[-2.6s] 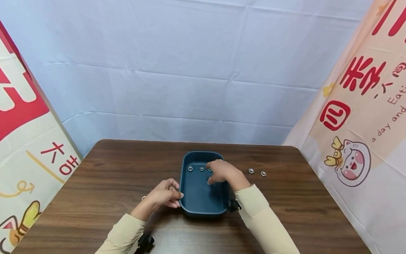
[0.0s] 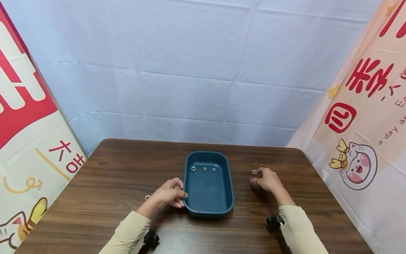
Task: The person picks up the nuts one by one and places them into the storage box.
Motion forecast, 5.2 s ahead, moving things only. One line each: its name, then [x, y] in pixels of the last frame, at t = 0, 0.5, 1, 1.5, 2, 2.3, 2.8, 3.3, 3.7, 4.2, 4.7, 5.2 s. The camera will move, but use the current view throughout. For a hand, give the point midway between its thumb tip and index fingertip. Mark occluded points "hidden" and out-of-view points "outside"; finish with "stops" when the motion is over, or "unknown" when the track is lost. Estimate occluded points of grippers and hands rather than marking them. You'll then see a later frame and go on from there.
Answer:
silver metal nut: [254, 172] [254, 172] [254, 172] [253, 172] [253, 173] [252, 174] [253, 173] [253, 173] [248, 174] [240, 172] [234, 169] [224, 168]
right hand: [258, 177] [261, 172] [260, 173] [259, 173] [258, 175] [257, 174] [259, 174] [258, 176] [254, 176] [245, 173] [240, 172] [230, 171]

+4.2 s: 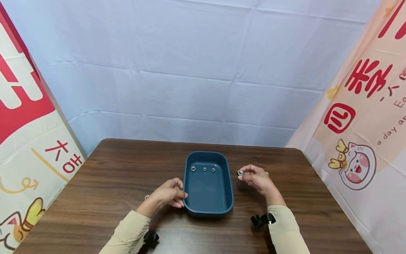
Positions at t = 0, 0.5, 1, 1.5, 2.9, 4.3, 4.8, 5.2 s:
silver metal nut: [240, 172] [234, 170] [224, 168] [216, 168] [193, 176] stops
right hand: [245, 174] [239, 172] [230, 171] [221, 171] [200, 177] [201, 175] [211, 175] [220, 174]

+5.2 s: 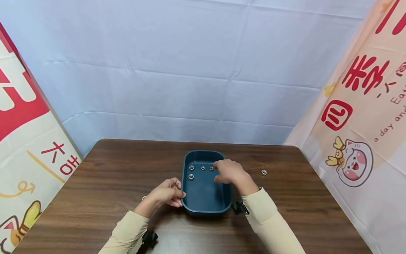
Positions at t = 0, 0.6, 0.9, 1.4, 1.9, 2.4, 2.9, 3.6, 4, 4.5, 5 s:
right hand: [218, 174] [233, 175] [239, 177] [247, 182] [256, 185] [262, 182] [268, 176] [271, 172] [269, 172] stops

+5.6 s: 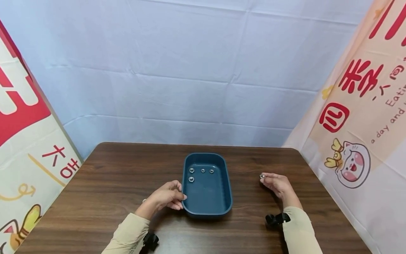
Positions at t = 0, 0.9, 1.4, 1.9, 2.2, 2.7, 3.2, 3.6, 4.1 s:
silver metal nut: [262, 176] [251, 176] [241, 175] [232, 172] [226, 170] [215, 170] [207, 170] [205, 171] [203, 176]
right hand: [265, 176] [254, 176] [245, 176] [237, 174] [231, 172] [220, 173] [213, 173] [211, 174] [209, 178]

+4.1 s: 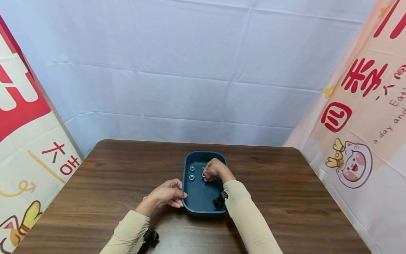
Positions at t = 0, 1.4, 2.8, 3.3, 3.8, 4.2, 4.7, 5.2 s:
left hand: [189, 192] [189, 189] [172, 190] [164, 190] [157, 191] [154, 192] [150, 194] [150, 198]
right hand: [210, 177] [208, 172] [224, 178] [233, 180] [234, 189] stops

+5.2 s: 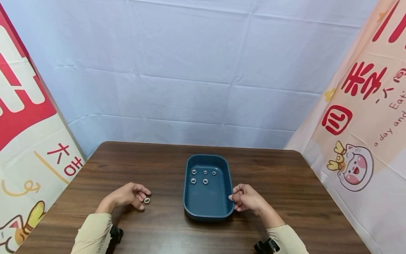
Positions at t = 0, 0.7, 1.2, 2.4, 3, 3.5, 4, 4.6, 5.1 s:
silver metal nut: [147, 200] [147, 200] [147, 198] [156, 186] [164, 180] [174, 173] [188, 170] [200, 165] [210, 165]
left hand: [152, 201] [153, 203] [153, 201] [161, 188] [169, 181] [180, 176] [193, 173] [205, 166] [215, 166]

